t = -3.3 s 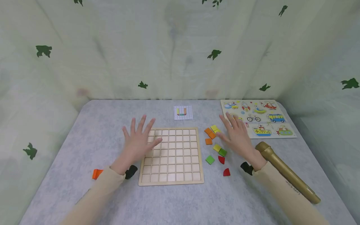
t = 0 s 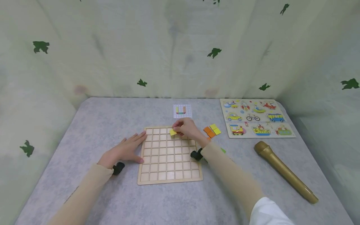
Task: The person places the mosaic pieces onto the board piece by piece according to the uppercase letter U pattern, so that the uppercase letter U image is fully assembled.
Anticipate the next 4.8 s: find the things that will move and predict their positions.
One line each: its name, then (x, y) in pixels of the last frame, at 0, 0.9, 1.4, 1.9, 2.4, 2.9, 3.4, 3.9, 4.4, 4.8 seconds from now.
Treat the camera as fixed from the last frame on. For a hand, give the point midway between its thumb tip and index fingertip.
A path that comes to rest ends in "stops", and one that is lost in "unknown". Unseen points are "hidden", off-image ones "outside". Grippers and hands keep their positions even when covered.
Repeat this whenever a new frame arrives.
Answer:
yellow square tile: (173, 133) (156, 137) stops
yellow square tile: (217, 131) (217, 131) (217, 131) (217, 131) (217, 131) (217, 131) (216, 132) (213, 131) (185, 134) (163, 140)
right hand: (168, 129) (153, 135) (154, 132) (182, 122) (212, 125) (212, 129) (211, 131) (209, 128) (180, 132) (158, 137)

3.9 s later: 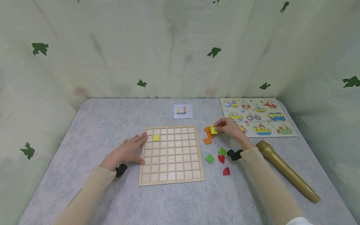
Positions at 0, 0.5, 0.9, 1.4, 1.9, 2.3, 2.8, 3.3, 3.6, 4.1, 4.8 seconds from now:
yellow square tile: (214, 131) (186, 135) (164, 140) (156, 144) stops
yellow square tile: (213, 126) (213, 126) (213, 126) (213, 126) (213, 126) (213, 126) (213, 126) (213, 126) (213, 127) (214, 127) (192, 133)
right hand: (209, 128) (181, 132) (159, 138) (152, 142) (152, 141) (171, 131) (206, 121) (210, 125) (209, 126) (209, 125) (188, 131)

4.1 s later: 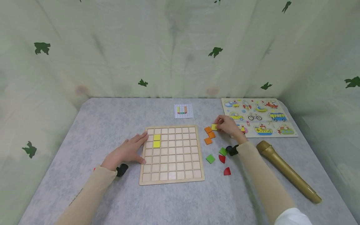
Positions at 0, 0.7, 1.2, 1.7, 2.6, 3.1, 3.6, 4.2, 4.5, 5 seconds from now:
yellow square tile: (214, 127) (193, 132) (165, 146) (157, 151) stops
right hand: (210, 125) (188, 130) (162, 143) (153, 147) (159, 145) (195, 139) (217, 150) (216, 159) stops

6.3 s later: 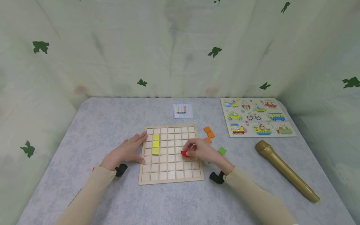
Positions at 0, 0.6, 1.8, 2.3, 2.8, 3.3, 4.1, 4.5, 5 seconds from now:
red quarter-circle tile: (184, 154) (159, 157) (155, 159) stops
right hand: (180, 153) (155, 155) (152, 156) (156, 156) (152, 159) (152, 158) (201, 149) (206, 155) (207, 157)

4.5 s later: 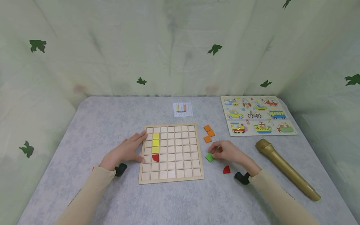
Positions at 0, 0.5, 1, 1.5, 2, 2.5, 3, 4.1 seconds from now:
green square tile: (210, 157) (210, 158) (205, 154) (181, 156) (164, 157) stops
right hand: (206, 155) (207, 157) (201, 151) (177, 153) (161, 154) (159, 154) (176, 147) (217, 148)

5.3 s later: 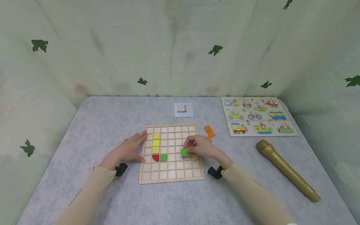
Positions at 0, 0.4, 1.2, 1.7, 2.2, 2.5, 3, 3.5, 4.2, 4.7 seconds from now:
green square tile: (184, 153) (173, 155) stops
red quarter-circle tile: (227, 170) (227, 170) (227, 170) (227, 170) (227, 170) (227, 170) (227, 170) (219, 166) (196, 157) (186, 157)
right hand: (181, 150) (171, 152) (168, 154) (174, 151) (211, 152) (221, 165) (221, 171) (214, 165) (192, 154) (183, 154)

